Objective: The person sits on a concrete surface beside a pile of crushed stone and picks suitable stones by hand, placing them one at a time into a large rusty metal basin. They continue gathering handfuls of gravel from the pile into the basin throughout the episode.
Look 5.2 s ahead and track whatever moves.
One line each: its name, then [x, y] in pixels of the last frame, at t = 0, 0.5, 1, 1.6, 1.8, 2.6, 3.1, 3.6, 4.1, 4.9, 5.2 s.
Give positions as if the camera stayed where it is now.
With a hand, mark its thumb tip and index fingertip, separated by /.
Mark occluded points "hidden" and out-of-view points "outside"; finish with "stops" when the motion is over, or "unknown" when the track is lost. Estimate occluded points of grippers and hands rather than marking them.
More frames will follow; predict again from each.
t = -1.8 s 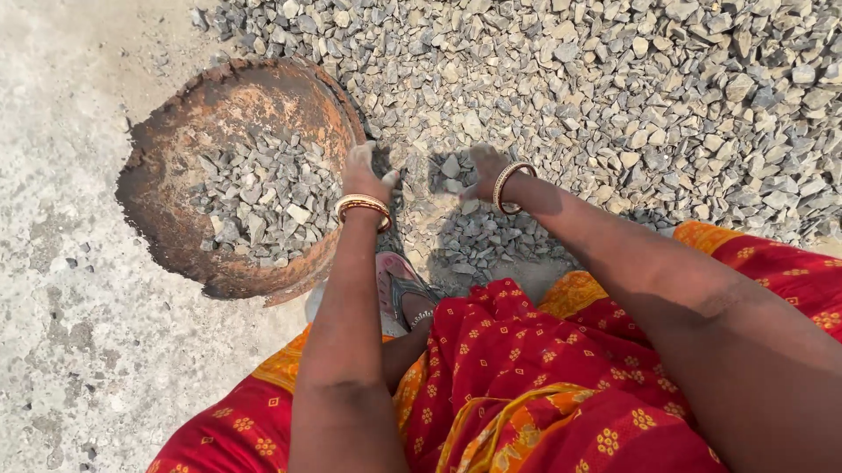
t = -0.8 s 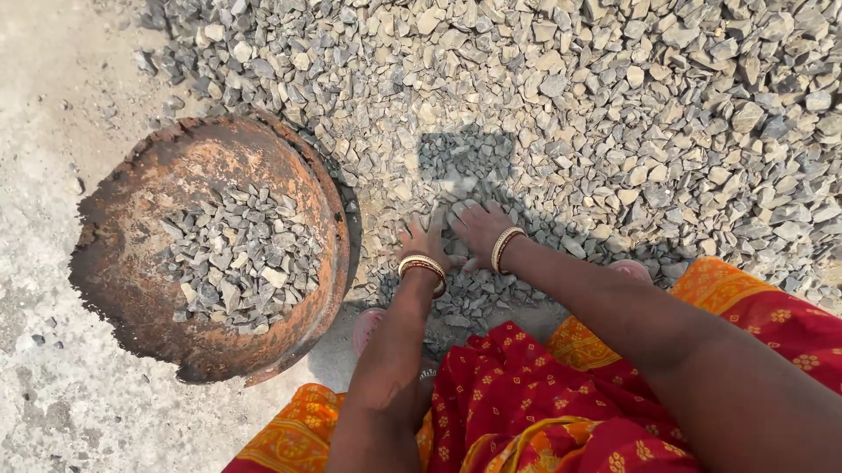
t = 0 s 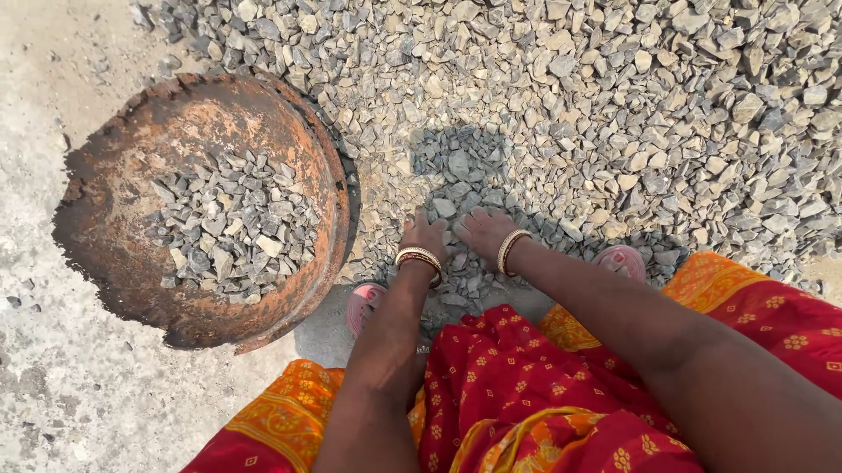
handful of gravel: [429, 221] [420, 199] [215, 202] hidden hidden hidden hidden hidden hidden hidden hidden
handful of gravel: [468, 223] [468, 196] hidden hidden hidden hidden hidden hidden hidden hidden hidden
handful of gravel: hidden hidden hidden hidden hidden hidden [449, 221] [393, 181] [178, 193] hidden hidden
handful of gravel: hidden hidden hidden hidden hidden hidden [492, 216] [493, 183] hidden hidden hidden
left hand: [457, 255]/[444, 224] [430, 210]/[423, 197] [267, 189]/[211, 173] [470, 228]/[459, 180] [479, 241]/[457, 184] [469, 254]/[481, 231] [463, 242]/[455, 218] [413, 187]/[402, 178] [219, 182]/[183, 170] [458, 181]/[444, 132] [475, 243]/[463, 189]
right hand: [486, 255]/[462, 228] [469, 210]/[466, 200] [326, 222]/[311, 163] [507, 234]/[503, 168] [503, 245]/[494, 188] [502, 277]/[489, 212] [500, 251]/[487, 224] [486, 198]/[488, 191] [293, 231]/[271, 174] [464, 200]/[464, 136] [480, 256]/[472, 195]

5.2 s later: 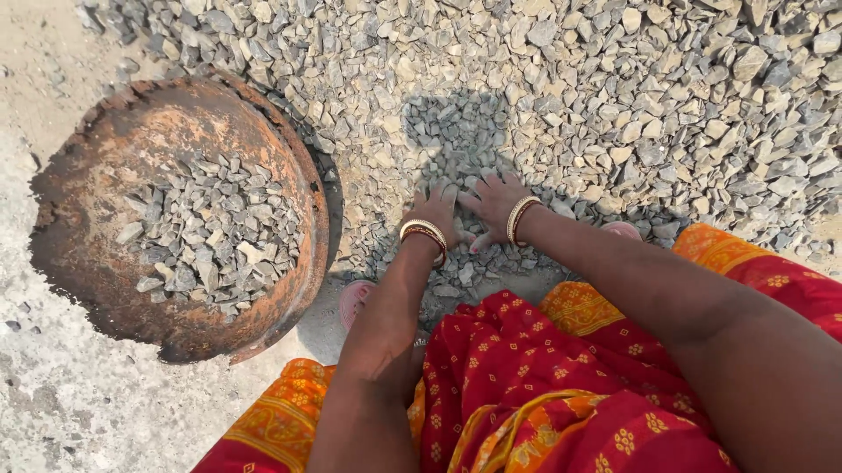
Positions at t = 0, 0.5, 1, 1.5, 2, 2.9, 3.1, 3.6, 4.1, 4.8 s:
handful of gravel: hidden hidden [471, 234] [469, 210] [387, 180] hidden hidden hidden hidden hidden
handful of gravel: hidden hidden hidden hidden hidden hidden hidden hidden [490, 239] [358, 179]
left hand: [470, 241]/[455, 184] [473, 252]/[459, 191] [472, 257]/[461, 221] [461, 227]/[459, 200] [382, 188]/[377, 161] [464, 300]/[455, 226] [465, 311]/[467, 236] [491, 296]/[478, 233] [478, 266]/[492, 248] [346, 158]/[343, 149]
right hand: [476, 255]/[465, 191] [491, 260]/[473, 201] [486, 260]/[464, 205] [481, 226]/[477, 189] [395, 192]/[388, 164] [539, 280]/[500, 213] [531, 275]/[483, 226] [517, 268]/[489, 227] [525, 260]/[498, 227] [424, 173]/[422, 156]

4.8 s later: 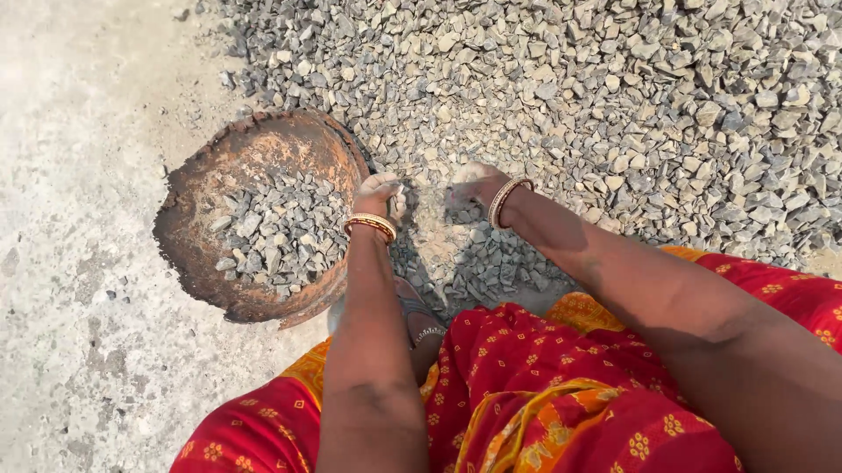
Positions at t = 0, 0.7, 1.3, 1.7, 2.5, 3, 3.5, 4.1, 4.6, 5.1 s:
handful of gravel: hidden hidden hidden hidden hidden [473, 223] [239, 238] hidden hidden hidden
left hand: [392, 185]/[391, 179] [419, 214]/[394, 200] [436, 235]/[400, 214] [513, 260]/[496, 224] [496, 284]/[508, 272] [478, 237]/[477, 233] [264, 229]/[243, 231] [489, 221]/[471, 203] [525, 246]/[514, 198] [557, 242]/[566, 193]
right hand: [452, 194]/[451, 183] [520, 208]/[539, 184] [562, 186]/[604, 140] [543, 221]/[568, 190] [544, 258]/[539, 222] [539, 225]/[533, 208] [353, 220]/[345, 188] [550, 244]/[564, 201] [591, 189]/[647, 145] [567, 241]/[600, 190]

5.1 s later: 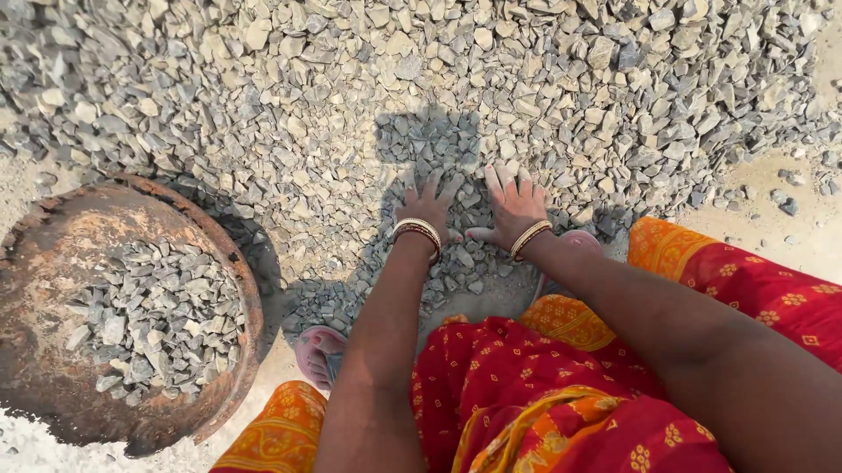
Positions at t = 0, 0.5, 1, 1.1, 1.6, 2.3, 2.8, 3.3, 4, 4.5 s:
handful of gravel: hidden hidden hidden [456, 245] [381, 230] hidden hidden hidden hidden hidden
handful of gravel: hidden hidden hidden hidden hidden hidden hidden hidden [431, 256] [419, 243]
left hand: [459, 240]/[456, 179] [442, 264]/[453, 230] [449, 300]/[460, 266] [448, 292]/[455, 275] [378, 249]/[373, 231] [280, 252]/[240, 242] [397, 329]/[404, 268] [425, 291]/[398, 232] [427, 294]/[422, 243] [399, 250]/[394, 241]
right hand: [469, 237]/[490, 167] [495, 254]/[467, 209] [504, 246]/[479, 221] [500, 241]/[480, 219] [410, 231]/[407, 196] [348, 264]/[351, 211] [485, 289]/[436, 237] [462, 280]/[437, 207] [473, 282]/[433, 249] [457, 251]/[441, 229]

